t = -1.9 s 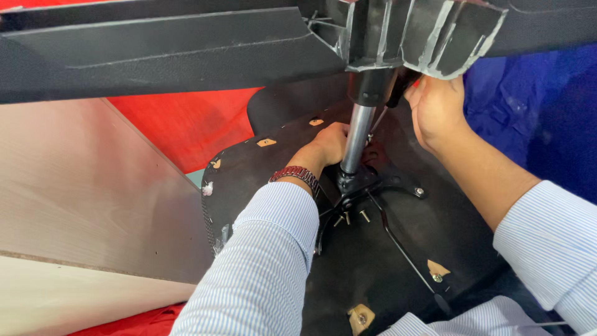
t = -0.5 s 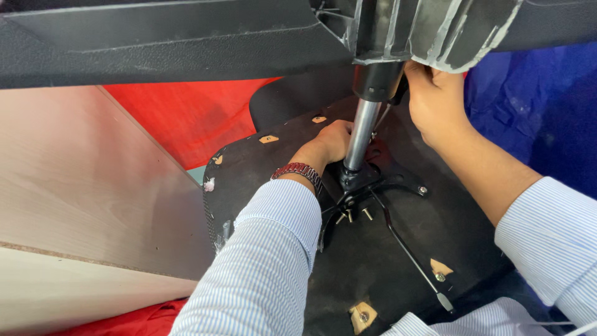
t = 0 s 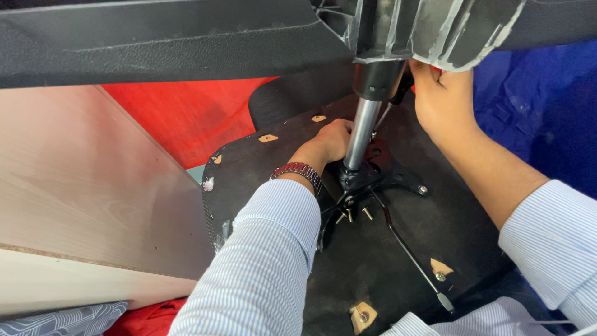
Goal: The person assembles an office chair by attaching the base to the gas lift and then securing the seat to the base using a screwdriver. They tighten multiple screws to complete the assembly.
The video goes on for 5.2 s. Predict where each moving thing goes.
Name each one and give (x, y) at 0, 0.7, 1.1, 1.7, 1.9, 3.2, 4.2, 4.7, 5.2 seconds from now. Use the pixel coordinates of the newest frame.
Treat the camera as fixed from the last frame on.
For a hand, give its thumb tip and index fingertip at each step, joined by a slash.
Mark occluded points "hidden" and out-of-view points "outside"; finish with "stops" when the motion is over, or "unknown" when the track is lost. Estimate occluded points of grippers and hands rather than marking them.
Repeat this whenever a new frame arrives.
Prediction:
right hand: (414, 56)/(411, 59) (411, 63)/(410, 55) (412, 59)/(411, 50) (408, 63)/(407, 55) (415, 55)/(412, 46) (407, 54)/(407, 56) (406, 62)/(407, 58) (413, 59)/(413, 42) (427, 56)/(416, 49)

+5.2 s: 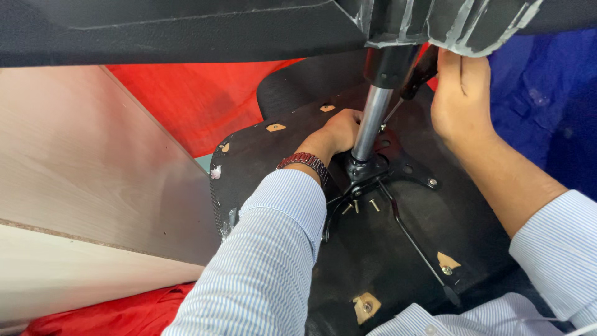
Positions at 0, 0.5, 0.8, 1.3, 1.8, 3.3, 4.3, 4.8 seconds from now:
right hand: (446, 42)/(434, 34) (435, 44)/(426, 43) (423, 49)/(422, 41) (445, 44)/(434, 41) (436, 46)/(426, 46) (422, 56)/(422, 49) (420, 52)/(415, 52) (428, 46)/(421, 58)

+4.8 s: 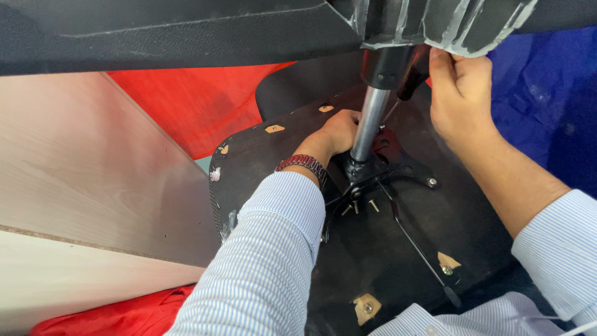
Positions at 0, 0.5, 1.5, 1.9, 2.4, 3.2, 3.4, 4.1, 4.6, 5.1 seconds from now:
right hand: (428, 45)/(421, 57) (418, 62)/(417, 47) (426, 57)/(420, 47) (424, 74)/(425, 48) (429, 64)/(426, 55) (420, 65)/(424, 50) (424, 60)/(425, 44) (435, 64)/(429, 50) (432, 62)/(430, 51) (437, 63)/(436, 46)

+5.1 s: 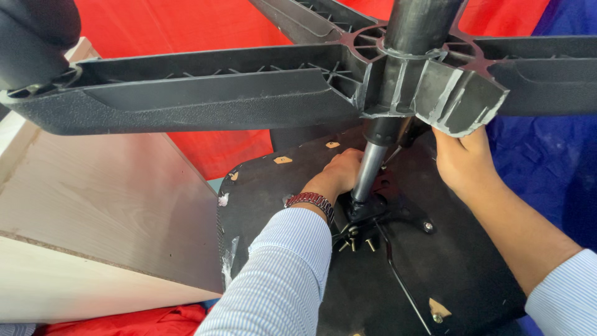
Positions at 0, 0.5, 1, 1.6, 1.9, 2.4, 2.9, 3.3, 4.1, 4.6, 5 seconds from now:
right hand: (431, 115)/(430, 100) (429, 112)/(428, 100) (423, 111)/(421, 100) (421, 120)/(421, 116) (425, 121)/(421, 130) (425, 125)/(425, 119) (413, 133)/(411, 118) (432, 125)/(432, 111) (413, 129)/(409, 116) (434, 119)/(425, 119) (415, 131)/(416, 117)

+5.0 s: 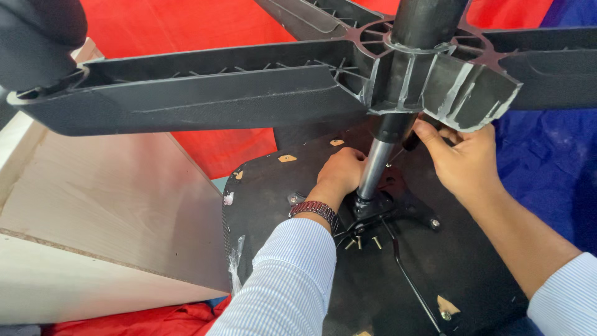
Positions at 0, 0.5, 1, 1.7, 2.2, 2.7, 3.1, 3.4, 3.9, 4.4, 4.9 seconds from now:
left hand: (373, 161)/(364, 161) (370, 158)/(363, 162) (359, 146)/(357, 155) (355, 144)/(353, 155) (355, 146)/(351, 156) (352, 147)/(351, 157) (354, 146)/(352, 156) (354, 148)/(355, 158) (361, 150)/(357, 159) (365, 159)/(362, 166) (361, 160)/(360, 165)
right hand: (420, 128)/(421, 114) (417, 123)/(418, 112) (418, 123)/(419, 113) (431, 125)/(429, 116) (420, 129)/(419, 127) (422, 120)/(418, 119) (434, 120)/(419, 117) (431, 114)/(431, 103) (430, 113)/(421, 108) (419, 126)/(419, 121) (413, 127)/(416, 112)

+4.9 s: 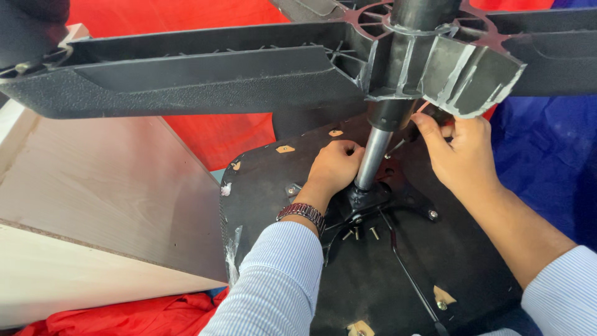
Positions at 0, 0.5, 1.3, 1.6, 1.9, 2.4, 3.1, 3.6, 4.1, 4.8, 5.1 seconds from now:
black-handled screwdriver: (412, 133) (411, 132) (406, 133) (411, 131) (423, 129) (468, 154) (448, 160) stops
small silver screw: (374, 233) (374, 233) (374, 233) (374, 233) (374, 233) (374, 233) (374, 233) (374, 233) (360, 214) (340, 189) hidden
left hand: (363, 150)/(363, 155) (365, 152)/(363, 158) (363, 156)/(362, 158) (360, 156)/(361, 157) (359, 155)/(360, 159) (354, 153)/(355, 160) (351, 185)/(353, 164) (365, 237)/(371, 221) (375, 244)/(372, 229) (339, 191)/(336, 183) (326, 170)/(323, 166)
right hand: (418, 115)/(422, 100) (433, 109)/(422, 95) (405, 108)/(419, 87) (413, 105)/(420, 89) (438, 103)/(447, 91) (519, 137)/(517, 146) (495, 144)/(495, 143) (494, 146)/(492, 148) stops

